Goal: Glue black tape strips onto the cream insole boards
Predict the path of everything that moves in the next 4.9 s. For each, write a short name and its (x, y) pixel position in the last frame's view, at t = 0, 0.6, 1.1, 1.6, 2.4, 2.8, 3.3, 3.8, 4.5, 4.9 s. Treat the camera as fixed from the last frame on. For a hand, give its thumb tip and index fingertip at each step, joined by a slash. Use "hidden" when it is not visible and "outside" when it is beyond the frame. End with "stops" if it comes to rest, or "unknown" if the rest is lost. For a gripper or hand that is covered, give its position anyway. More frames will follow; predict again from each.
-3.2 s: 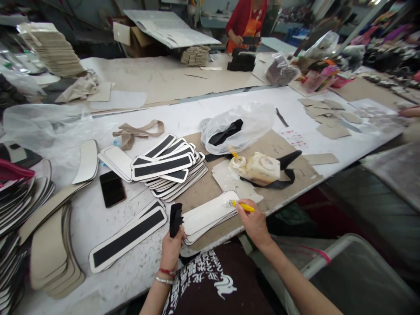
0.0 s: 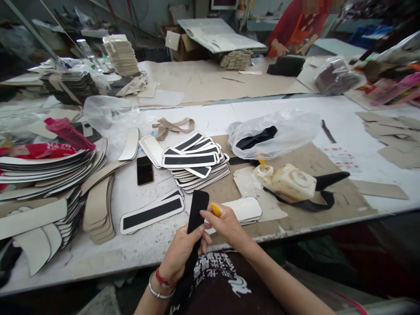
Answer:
yellow-handled glue brush: (216, 210) (237, 215) (224, 213) (210, 213) (207, 213) (206, 214) (236, 216) (246, 248) (251, 235) (255, 206)
bunch of black tape strips: (195, 227) (205, 232) (187, 216) (190, 212) (193, 211) stops
black tape strip: hidden (233, 201) (224, 219) (226, 219) (236, 218) (237, 218) (221, 220) (224, 232) (212, 234) (228, 213)
left hand: (204, 223)/(210, 231) (213, 234)/(215, 244) (197, 222)/(193, 225) (197, 222)/(193, 220) (200, 219)/(194, 218) (198, 220)/(194, 217) (198, 219)/(194, 216) (200, 218)/(195, 216) (201, 217)/(197, 216) (204, 217)/(197, 217)
right hand: (202, 212)/(208, 219) (236, 187)/(237, 191) (219, 216)/(223, 218) (206, 216)/(210, 215) (206, 215)/(208, 214) (205, 216)/(208, 214) (235, 219)/(235, 218) (245, 240)/(244, 244) (225, 256)/(225, 257) (256, 207)/(254, 208)

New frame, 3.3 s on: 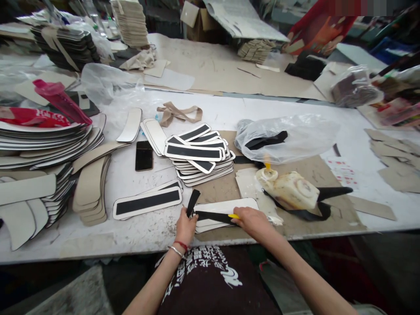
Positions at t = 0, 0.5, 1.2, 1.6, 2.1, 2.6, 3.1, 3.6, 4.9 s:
yellow-handled glue brush: (236, 217) (245, 252) (253, 240) (257, 210) (254, 204) (251, 202) (251, 202) (267, 200) (274, 216)
black tape strip: (220, 218) (222, 230) (211, 232) (228, 213) (225, 210) (225, 210) (224, 210) (226, 210) (230, 215)
right hand: (235, 220)/(235, 219) (245, 243)/(243, 247) (227, 260)/(226, 260) (258, 211)/(256, 211) (248, 204)/(253, 204) (247, 204)/(251, 203) (246, 204)/(250, 204) (259, 197)/(262, 203) (259, 214)/(268, 217)

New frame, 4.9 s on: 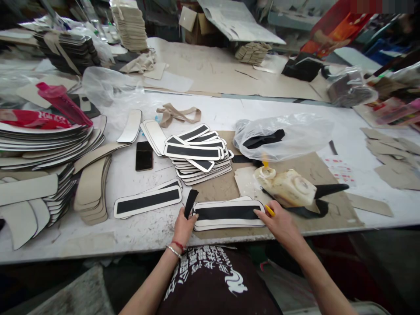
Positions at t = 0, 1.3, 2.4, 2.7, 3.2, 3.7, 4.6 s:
yellow-handled glue brush: (270, 212) (277, 217) (270, 226) (266, 228) (263, 228) (262, 229) (261, 201)
bunch of black tape strips: (190, 204) (186, 203) (176, 211) (172, 213) (172, 211) (168, 215) (218, 202)
black tape strip: (228, 213) (229, 210) (220, 218) (218, 220) (215, 221) (211, 219) (209, 225)
cream insole board: (228, 213) (230, 210) (220, 218) (218, 220) (215, 221) (212, 219) (213, 226)
right hand: (256, 210)/(265, 213) (260, 206)/(265, 209) (253, 214)/(262, 217) (250, 214)/(258, 218) (246, 216)/(254, 219) (248, 212)/(253, 214) (250, 195)/(246, 193)

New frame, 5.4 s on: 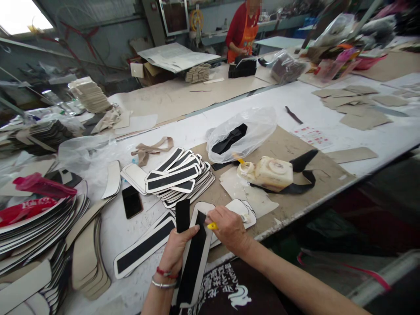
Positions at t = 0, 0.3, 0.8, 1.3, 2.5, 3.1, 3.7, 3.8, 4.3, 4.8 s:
yellow-handled glue brush: (215, 227) (214, 228) (211, 224) hidden (248, 223) (235, 220) (211, 184) (215, 189) (220, 215) (219, 229)
bunch of black tape strips: (183, 218) (179, 219) (185, 219) (185, 213) (155, 249) (144, 245) (134, 198) (136, 206) (187, 235) (183, 237)
black tape strip: (194, 256) (191, 260) (192, 252) (194, 247) (203, 224) (192, 221) (173, 178) stops
cream insole board: (195, 255) (192, 256) (193, 252) (195, 247) (203, 224) (192, 221) (173, 178) stops
cream insole board: (226, 216) (226, 216) (226, 216) (226, 216) (226, 216) (226, 216) (226, 216) (226, 216) (216, 228) (216, 231)
left hand: (199, 227)/(200, 221) (197, 228)/(199, 223) (200, 227)/(200, 220) (202, 222)/(201, 218) (175, 243)/(173, 240) (159, 236)/(163, 239) (145, 191)/(145, 197) (148, 198)/(148, 204) (196, 242)/(190, 243) (192, 243)/(189, 245)

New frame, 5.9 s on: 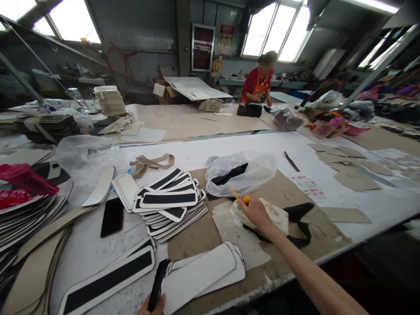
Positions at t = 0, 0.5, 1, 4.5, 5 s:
yellow-handled glue brush: (243, 199) (257, 205) (266, 237) hidden hidden
right hand: (240, 200)/(241, 201) (254, 201)/(253, 205) (263, 228)/(260, 231) unknown

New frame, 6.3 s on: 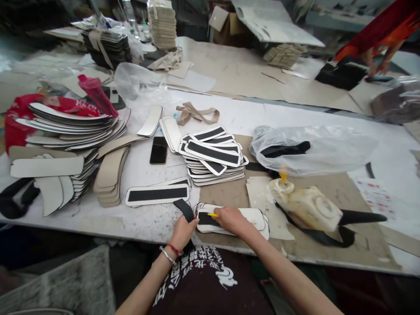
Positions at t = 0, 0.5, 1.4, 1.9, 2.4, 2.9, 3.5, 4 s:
yellow-handled glue brush: (215, 215) (214, 215) (261, 215) (259, 213) (258, 213) (259, 213) (276, 213) (268, 220)
bunch of black tape strips: (186, 211) (187, 209) (189, 204) (192, 203) (192, 204) (193, 204) (192, 203) (190, 209)
black tape strip: (217, 220) (216, 220) (228, 217) (228, 216) (228, 217) (229, 217) stops
left hand: (197, 220)/(197, 220) (199, 218)/(196, 221) (202, 216)/(198, 220) (206, 216)/(200, 219) stops
right hand: (215, 217)/(216, 217) (215, 215)/(216, 217) (259, 215)/(257, 215) (256, 214)/(257, 214) (256, 214)/(256, 214) (256, 214)/(256, 215) (271, 212)/(270, 213) (267, 219)/(263, 212)

